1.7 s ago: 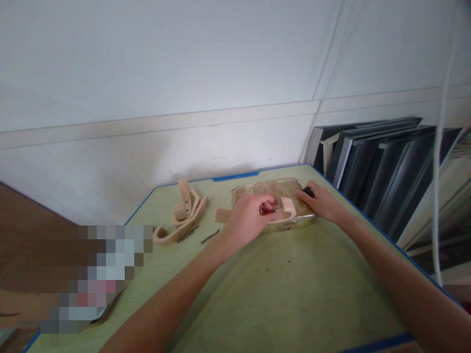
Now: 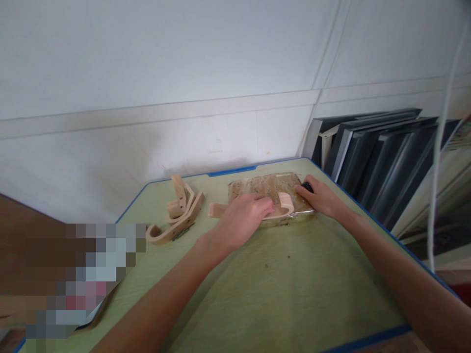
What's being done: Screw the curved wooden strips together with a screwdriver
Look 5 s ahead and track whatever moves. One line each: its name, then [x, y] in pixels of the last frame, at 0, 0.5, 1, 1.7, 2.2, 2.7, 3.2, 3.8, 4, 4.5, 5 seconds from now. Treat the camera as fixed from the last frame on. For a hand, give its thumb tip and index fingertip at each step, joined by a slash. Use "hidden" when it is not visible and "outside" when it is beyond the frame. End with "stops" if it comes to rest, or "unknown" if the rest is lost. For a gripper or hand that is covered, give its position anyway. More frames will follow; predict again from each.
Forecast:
black-handled screwdriver: [307, 187] [307, 187] [308, 186] [303, 154] [277, 166] [274, 171] [272, 174] stops
right hand: [296, 187]/[303, 192] [296, 187]/[304, 192] [296, 186]/[306, 190] [311, 123]/[298, 134] [281, 139]/[273, 146] [273, 150]/[266, 154] [270, 157]/[265, 160] [264, 176]/[259, 152] [271, 173]/[259, 152] [274, 164]/[268, 147] [280, 158]/[271, 152]

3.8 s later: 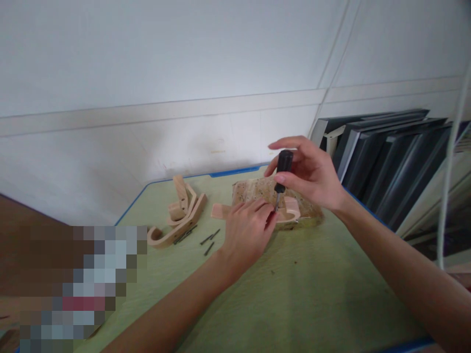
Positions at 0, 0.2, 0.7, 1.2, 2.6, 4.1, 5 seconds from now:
dark metal screw: [277, 210] [277, 210] [277, 210] [277, 211] [268, 210] [266, 209] [262, 211]
left hand: [277, 214]/[273, 215] [277, 214]/[273, 215] [277, 215]/[273, 216] [277, 214]/[273, 215] [269, 250]/[274, 222] unknown
right hand: [276, 180]/[271, 154] [285, 177]/[273, 155] [288, 167]/[283, 150] [295, 161]/[285, 155] [285, 166]/[278, 150] [283, 171]/[283, 154] [289, 167]/[283, 156]

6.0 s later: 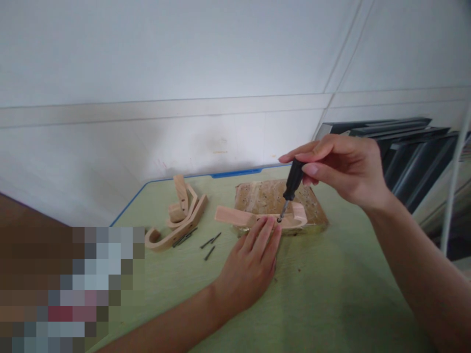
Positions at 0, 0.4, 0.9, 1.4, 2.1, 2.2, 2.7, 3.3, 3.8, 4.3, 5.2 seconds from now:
black-handled screwdriver: [291, 187] [290, 188] [293, 185] [296, 190] [288, 190] [289, 190] [294, 189] [296, 188] stops
right hand: [306, 172]/[302, 167] [302, 171]/[280, 166] [299, 173]/[292, 165] [290, 180]/[316, 170] [296, 186]/[280, 179] [303, 184]/[281, 176] [309, 177]/[289, 168] [304, 176]/[304, 171] [297, 172]/[316, 174] [292, 175]/[328, 179] [315, 182]/[299, 172]

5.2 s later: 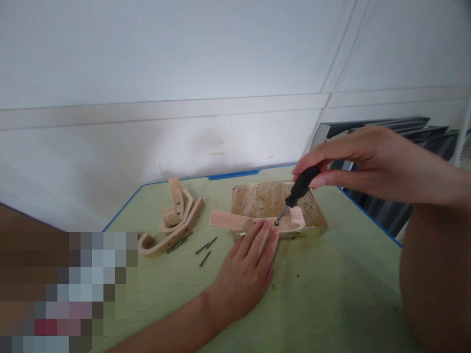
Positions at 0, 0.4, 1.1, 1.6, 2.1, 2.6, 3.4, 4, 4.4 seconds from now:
right hand: [313, 186]/[295, 174] [305, 183]/[302, 174] [296, 175]/[324, 177] [292, 182]/[301, 175] [312, 183]/[290, 172] [308, 184]/[300, 174] [294, 174]/[312, 177] [293, 182]/[299, 176] [314, 179]/[292, 175]

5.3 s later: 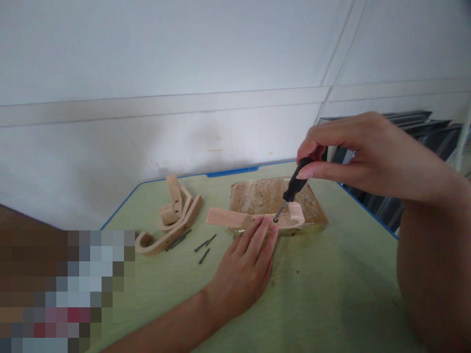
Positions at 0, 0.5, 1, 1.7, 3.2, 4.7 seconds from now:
right hand: [303, 176]/[306, 172] [293, 172]/[322, 172] [294, 182]/[296, 174] [305, 181]/[289, 171] [289, 176]/[325, 179] [319, 179]/[297, 176]

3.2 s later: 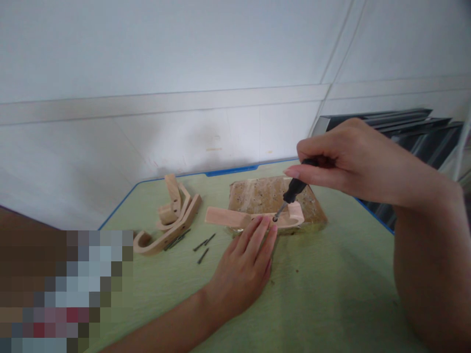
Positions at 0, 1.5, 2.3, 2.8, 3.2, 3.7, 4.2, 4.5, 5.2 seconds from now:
right hand: [289, 175]/[325, 177] [320, 177]/[297, 174] [303, 174]/[304, 169] [292, 167]/[317, 171] [289, 166]/[328, 177] [302, 172]/[281, 167] [306, 178]/[293, 170] [301, 181]/[294, 172] [292, 177]/[303, 172]

